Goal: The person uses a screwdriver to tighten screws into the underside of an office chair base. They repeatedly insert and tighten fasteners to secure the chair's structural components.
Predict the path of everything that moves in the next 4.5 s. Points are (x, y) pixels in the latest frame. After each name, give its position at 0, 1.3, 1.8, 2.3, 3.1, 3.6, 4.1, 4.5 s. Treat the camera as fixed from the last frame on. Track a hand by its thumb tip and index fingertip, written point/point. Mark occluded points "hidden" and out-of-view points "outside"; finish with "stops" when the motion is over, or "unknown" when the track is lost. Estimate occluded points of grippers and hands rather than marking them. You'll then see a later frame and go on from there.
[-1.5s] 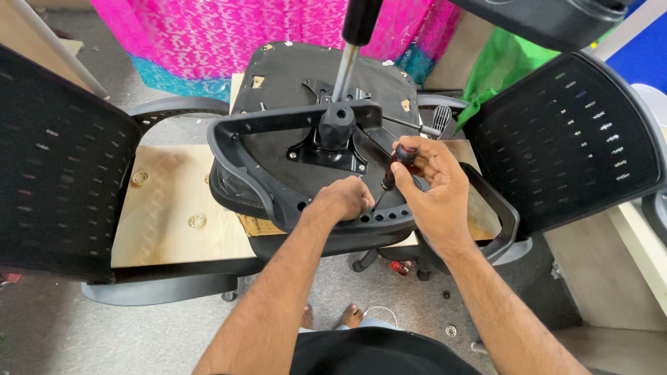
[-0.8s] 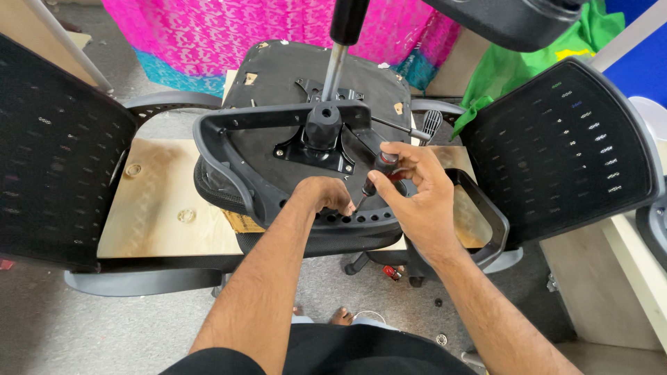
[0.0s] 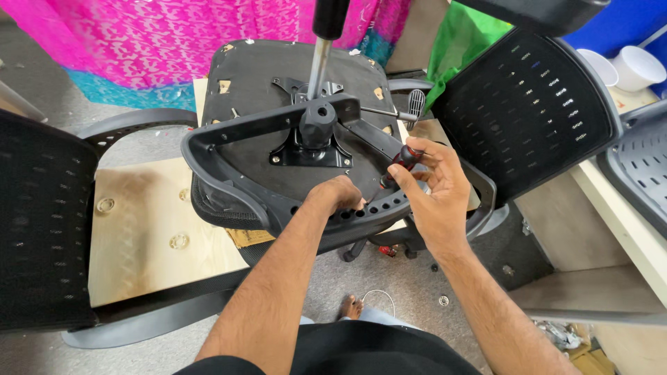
screwdriver with black and red handle: (394, 174) (402, 161) (399, 166) (394, 161) (397, 162) (399, 168) (399, 169) (394, 164)
left hand: (360, 207)/(352, 202) (403, 178)/(391, 146) (400, 182)/(400, 140) (403, 177)/(399, 144) (392, 183)/(402, 143) (395, 189)/(408, 148) (394, 188)/(410, 146) (394, 185)/(402, 141)

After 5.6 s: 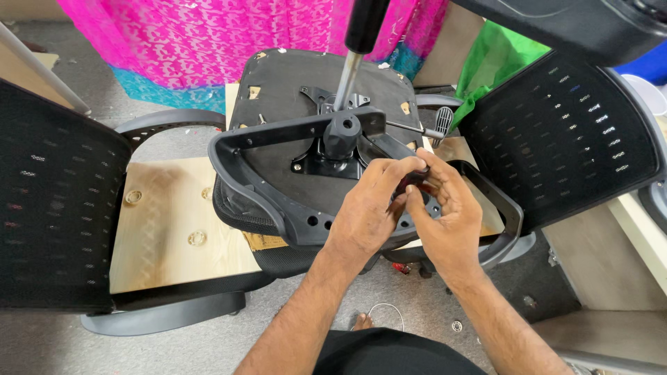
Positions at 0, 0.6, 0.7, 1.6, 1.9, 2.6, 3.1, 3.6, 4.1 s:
screwdriver with black and red handle: (411, 182) (410, 181) (414, 182) (413, 184) (416, 182) (419, 184) (426, 181) (429, 182) (420, 179)
left hand: (407, 197)/(419, 162) (408, 201)/(422, 158) (411, 202)/(426, 162) (409, 199)/(424, 160) (408, 200)/(426, 162) (413, 199)/(425, 164) (418, 204)/(435, 163) (415, 203)/(437, 165) (416, 194)/(432, 156)
right hand: (407, 190)/(420, 151) (412, 191)/(425, 149) (410, 189)/(426, 152) (414, 190)/(424, 150) (413, 189)/(429, 152) (414, 194)/(432, 154) (421, 188)/(436, 152) stops

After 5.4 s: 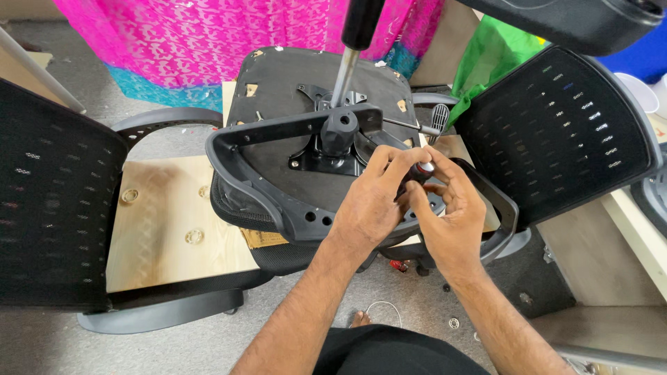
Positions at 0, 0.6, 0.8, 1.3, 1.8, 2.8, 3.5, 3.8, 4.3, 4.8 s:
screwdriver with black and red handle: (413, 178) (417, 176) (414, 174) (414, 166) (414, 160) (414, 154) (418, 154) stops
left hand: (410, 193)/(425, 154) (415, 198)/(423, 157) (420, 191)/(424, 151) (418, 190)/(427, 146) (417, 181)/(427, 135) (414, 174)/(421, 137) (418, 172)/(429, 132) (415, 172)/(433, 133) stops
right hand: (412, 188)/(428, 148) (413, 185)/(429, 150) (417, 182)/(428, 142) (419, 173)/(433, 134) (409, 165)/(421, 135) (410, 158)/(422, 131) (417, 158)/(429, 128) (411, 154)/(427, 132) (418, 154)/(423, 130) (418, 155)/(425, 135)

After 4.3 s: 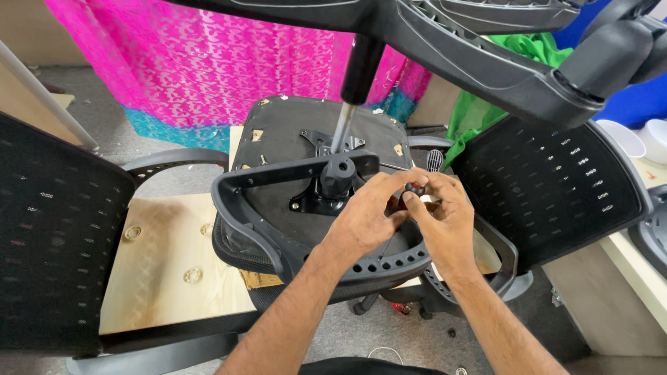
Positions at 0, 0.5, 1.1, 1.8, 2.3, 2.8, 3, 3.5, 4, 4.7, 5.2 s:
screwdriver with black and red handle: (407, 195) (410, 193) (417, 197) (416, 205) (414, 206) (412, 206) (412, 208) (409, 212) (413, 210) (407, 211) (403, 209)
left hand: (407, 219)/(420, 180) (407, 218)/(421, 181) (410, 220)/(430, 185) (398, 229)/(423, 194) (406, 232)/(419, 193) (407, 229)/(416, 187) (413, 228)/(419, 191) (409, 233)/(419, 195) (413, 231)/(421, 195) (402, 233)/(412, 198) (398, 227)/(407, 195)
right hand: (409, 196)/(414, 174) (410, 198)/(416, 179) (413, 196)/(425, 183) (412, 207)/(428, 192) (407, 208)/(429, 190) (405, 210)/(417, 182) (412, 209)/(426, 186) (407, 211)/(418, 185) (410, 212)/(417, 182) (397, 219)/(409, 191) (397, 219)/(412, 190)

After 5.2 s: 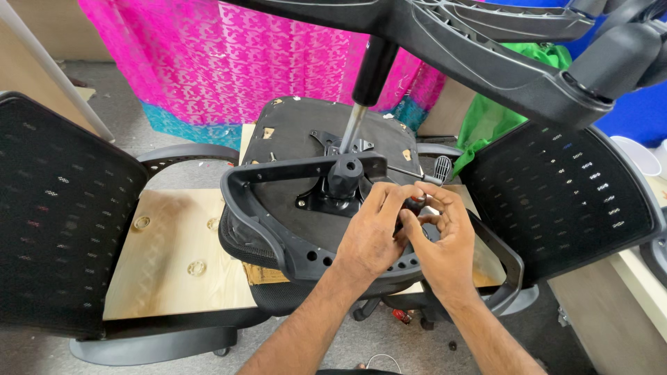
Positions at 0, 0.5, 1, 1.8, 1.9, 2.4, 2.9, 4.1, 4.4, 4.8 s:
screwdriver with black and red handle: (411, 207) (415, 209) (413, 210) (417, 213) (416, 210) (417, 209) (415, 208) (421, 218) stops
left hand: (406, 226)/(416, 193) (409, 227)/(424, 194) (412, 227)/(422, 191) (411, 235)/(419, 195) (411, 231)/(421, 193) (412, 228)/(423, 191) (414, 224)/(421, 190) (407, 239)/(416, 211) (412, 239)/(404, 222) (393, 241)/(396, 233)
right hand: (404, 217)/(421, 189) (411, 216)/(424, 188) (410, 216)/(423, 187) (407, 217)/(423, 190) (411, 219)/(424, 188) (411, 217)/(425, 185) (414, 214)/(426, 184) (421, 218)/(435, 191) (411, 218)/(431, 183) (419, 216)/(439, 183)

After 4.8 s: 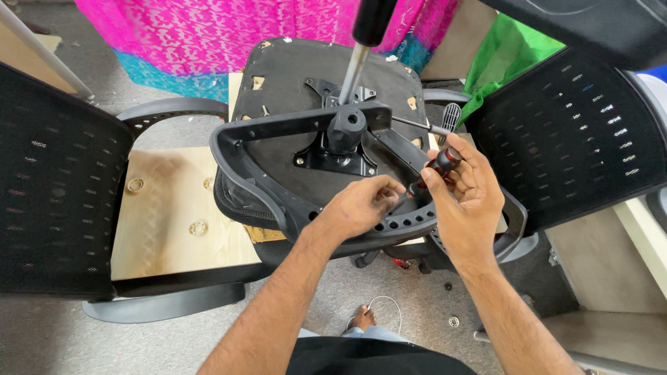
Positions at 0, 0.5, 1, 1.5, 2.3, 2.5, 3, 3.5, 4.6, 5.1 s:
screwdriver with black and red handle: (427, 178) (431, 176) (423, 180) (428, 180) (481, 201) (454, 240) (437, 268) (419, 263) stops
left hand: (395, 201)/(398, 192) (378, 210)/(372, 215) (375, 216)/(375, 216) (373, 220)/(382, 224) (378, 216)/(382, 217) (381, 214)/(384, 214) (382, 217)/(383, 221) (379, 211)/(390, 215) (378, 213)/(382, 211) (379, 213)/(379, 216)
right hand: (426, 174)/(450, 137) (433, 172)/(458, 138) (423, 181)/(448, 146) (428, 180)/(453, 147) (464, 174)/(493, 165) (435, 204)/(445, 211) (436, 209)/(430, 223) (425, 213)/(423, 226) (422, 215)/(421, 228) (421, 215)/(427, 227)

